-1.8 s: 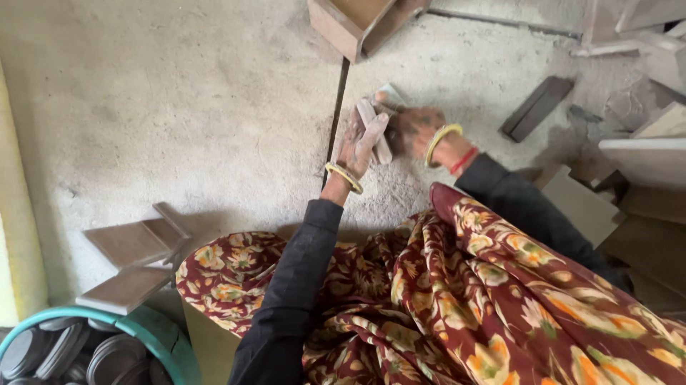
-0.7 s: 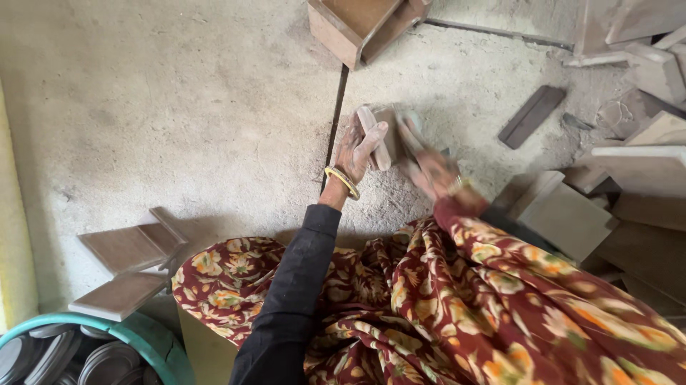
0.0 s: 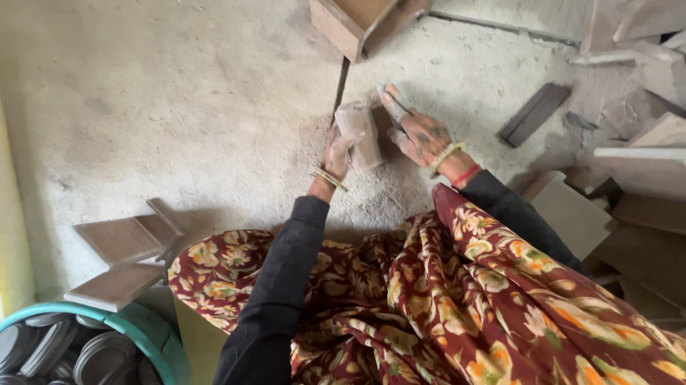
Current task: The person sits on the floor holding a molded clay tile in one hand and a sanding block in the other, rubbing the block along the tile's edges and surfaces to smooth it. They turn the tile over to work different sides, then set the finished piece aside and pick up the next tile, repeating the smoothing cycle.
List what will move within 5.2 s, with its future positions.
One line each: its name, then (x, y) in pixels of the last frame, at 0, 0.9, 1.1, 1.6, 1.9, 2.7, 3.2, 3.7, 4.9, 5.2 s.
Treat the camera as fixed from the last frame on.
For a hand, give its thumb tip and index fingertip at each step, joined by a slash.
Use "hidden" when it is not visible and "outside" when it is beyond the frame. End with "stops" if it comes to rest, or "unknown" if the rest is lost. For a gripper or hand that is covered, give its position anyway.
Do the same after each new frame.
brown clay tile with flanged end: (364, 134) (376, 134) (378, 132) (381, 136) (380, 135) (374, 131) (367, 137) (347, 142) (324, 149) (320, 150)
pale blue-grey sanding block: (393, 106) (419, 154) (403, 145) (405, 166) (395, 123) (401, 152) (390, 167) (411, 168) (361, 157) (335, 105)
left hand: (361, 135)/(361, 116) (370, 130)/(369, 112) (379, 126)/(375, 106) (381, 131)/(378, 114) (382, 127)/(379, 113) (370, 124)/(373, 111) (367, 122)/(360, 101) (324, 141)/(324, 133) (318, 138)/(302, 133) (319, 138)/(302, 134)
right hand: (399, 151)/(394, 121) (412, 187)/(419, 155) (395, 180)/(399, 149) (402, 199)/(404, 168) (392, 166)/(395, 135) (391, 194)/(398, 165) (387, 200)/(389, 176) (400, 192)/(409, 168) (353, 177)/(353, 146) (341, 131)/(333, 102)

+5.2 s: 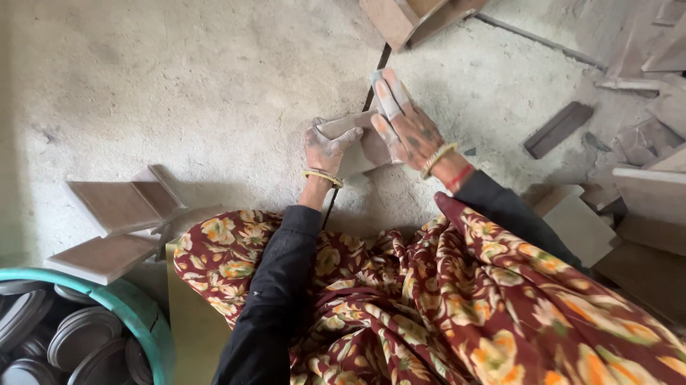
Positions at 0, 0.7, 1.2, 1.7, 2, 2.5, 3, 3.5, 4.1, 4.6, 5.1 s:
brown clay tile with flanged end: (357, 144) (366, 143) (360, 137) (361, 138) (361, 138) (361, 140) (363, 137) (362, 140) (372, 128) stops
pale blue-grey sanding block: (385, 96) (440, 152) (401, 118) (401, 114) (399, 96) (426, 152) (388, 75) (387, 77) (452, 176) (410, 107) (412, 125)
left hand: (359, 130)/(338, 125) (361, 131)/(339, 124) (360, 125)/(338, 118) (360, 126)/(337, 118) (359, 129)/(340, 122) (359, 129)/(337, 120) (347, 125)/(329, 112) (356, 127)/(340, 118) (362, 137)/(343, 121) (380, 132)/(360, 118) (379, 126)/(356, 119)
right hand: (386, 125)/(384, 93) (428, 174)/(445, 131) (398, 126)/(407, 99) (397, 120)/(403, 103) (398, 109)/(401, 83) (428, 171)/(430, 154) (389, 81)/(397, 79) (396, 97)/(403, 82) (444, 186)/(446, 177) (412, 114)/(416, 114) (412, 127)/(413, 125)

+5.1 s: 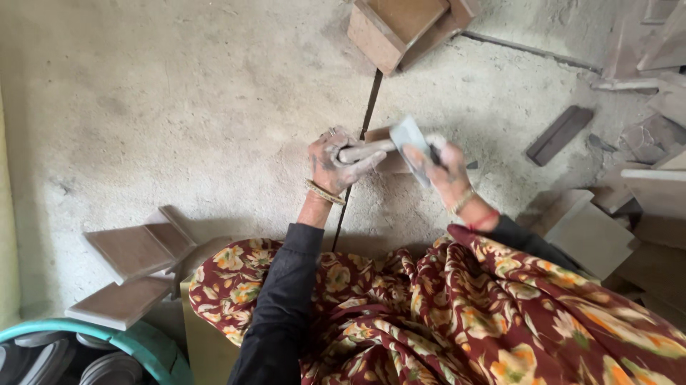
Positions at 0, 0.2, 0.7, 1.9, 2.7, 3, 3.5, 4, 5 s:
brown clay tile with flanged end: (374, 151) (376, 148) (373, 151) (360, 169) (362, 166) (364, 167) (361, 167) (351, 167) (350, 165)
pale blue-grey sanding block: (413, 148) (396, 117) (453, 195) (401, 157) (396, 143) (395, 119) (418, 178) (395, 167) (404, 189)
left hand: (380, 153)/(356, 147) (375, 148)/(360, 143) (368, 161)/(359, 151) (361, 161)/(333, 147) (361, 155)/(333, 142) (361, 158)/(335, 145) (358, 163)/(334, 147) (351, 156)/(322, 143) (348, 157)/(323, 137)
right hand: (413, 150)/(414, 147) (396, 123)/(402, 115) (450, 201)/(452, 197) (412, 157)/(409, 160) (404, 146)/(408, 147) (392, 130)/(404, 133) (416, 188)/(426, 170) (391, 179)/(396, 157) (402, 212)/(394, 201)

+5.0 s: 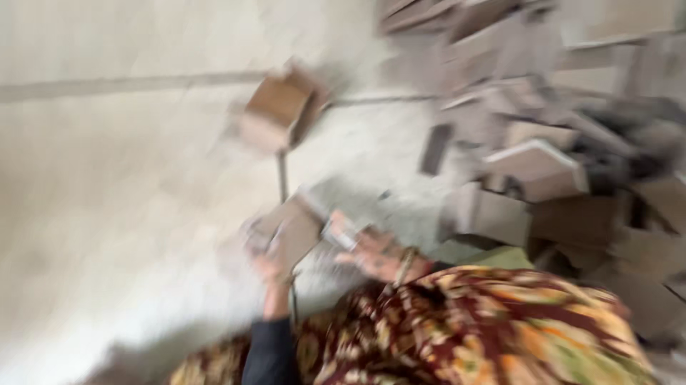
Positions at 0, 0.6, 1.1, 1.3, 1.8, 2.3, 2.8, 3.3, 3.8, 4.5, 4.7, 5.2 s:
brown clay tile with flanged end: (287, 230) (294, 220) (296, 222) (297, 221) (301, 219) (297, 223) (296, 220) (312, 211) (321, 205) stops
pale blue-grey sanding block: (343, 232) (343, 220) (339, 226) (321, 201) (365, 236) (317, 188) (314, 188) (385, 223) (366, 202) (321, 168) (360, 201) (338, 183)
left hand: (283, 224)/(255, 215) (290, 213)/(265, 210) (290, 213)/(266, 210) (293, 210)/(268, 207) (291, 213)/(267, 210) (290, 212)/(267, 209) (289, 211)/(266, 207) (300, 200)/(283, 196) (302, 189)/(301, 182) (309, 188)/(304, 181) (306, 190)/(304, 183) (314, 187)/(307, 184)
right hand: (349, 253)/(339, 246) (341, 244)/(336, 208) (338, 244)/(329, 222) (337, 218)/(320, 211) (367, 258)/(354, 230) (322, 214)/(326, 193) (317, 211)/(320, 187) (378, 242)/(371, 212) (365, 214)/(367, 183) (325, 181)/(326, 168) (353, 211)/(358, 198) (328, 188)/(330, 170)

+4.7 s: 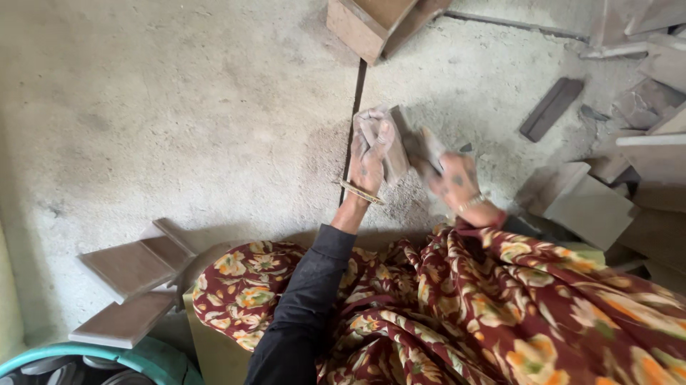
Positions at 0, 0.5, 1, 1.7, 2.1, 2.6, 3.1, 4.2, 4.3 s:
brown clay tile with flanged end: (390, 144) (390, 144) (388, 144) (387, 143) (381, 144) (383, 144) (377, 148) (364, 150) (365, 149)
pale blue-grey sanding block: (429, 150) (414, 124) (421, 145) (429, 144) (388, 101) (451, 174) (388, 105) (391, 127) (405, 152)
left hand: (386, 127)/(382, 116) (395, 126)/(385, 117) (388, 127)/(382, 119) (392, 130)/(380, 118) (383, 141)/(371, 121) (384, 141)/(371, 123) (377, 146)/(364, 127) (356, 157)/(343, 128) (355, 158)/(344, 130)
right hand: (418, 158)/(428, 146) (400, 126)/(409, 106) (409, 150)/(417, 125) (419, 149)/(423, 126) (381, 102)/(399, 101) (434, 171)/(433, 165) (390, 111)/(401, 102) (392, 119)/(394, 103) (407, 147)/(408, 146)

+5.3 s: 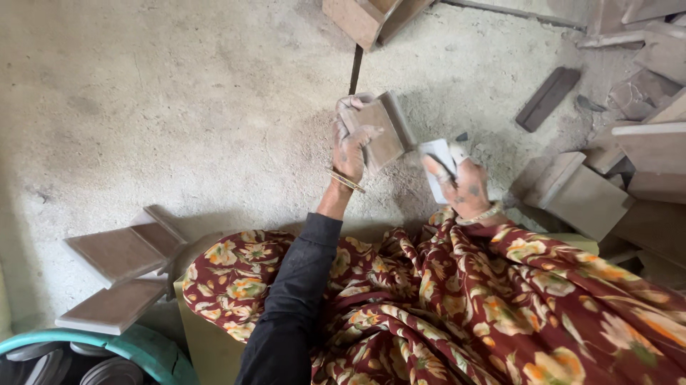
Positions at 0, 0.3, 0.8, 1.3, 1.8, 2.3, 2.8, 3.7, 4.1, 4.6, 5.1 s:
brown clay tile with flanged end: (379, 132) (379, 132) (381, 127) (381, 122) (379, 124) (365, 126) (370, 122) (371, 123) (375, 119) (370, 123) (372, 138)
pale blue-grey sanding block: (441, 169) (410, 118) (430, 155) (456, 169) (415, 138) (392, 119) (393, 103) (388, 100) (394, 85) (412, 172) (418, 153)
left hand: (375, 132)/(361, 110) (386, 129)/(370, 105) (382, 125)/(369, 105) (368, 140)/(361, 124) (386, 144)/(365, 132) (363, 131)/(352, 130) (367, 132)/(354, 132) (360, 126)/(352, 129) (365, 130)/(353, 130) (354, 128)/(346, 132) (376, 157)/(358, 147)
right hand: (432, 158)/(433, 155) (399, 128)/(406, 107) (422, 157)/(426, 133) (447, 161)/(451, 150) (417, 128)/(415, 129) (394, 115)/(402, 110) (397, 110)/(402, 104) (384, 111)/(403, 103) (391, 80)/(403, 60) (417, 156)/(423, 125) (415, 143)/(417, 121)

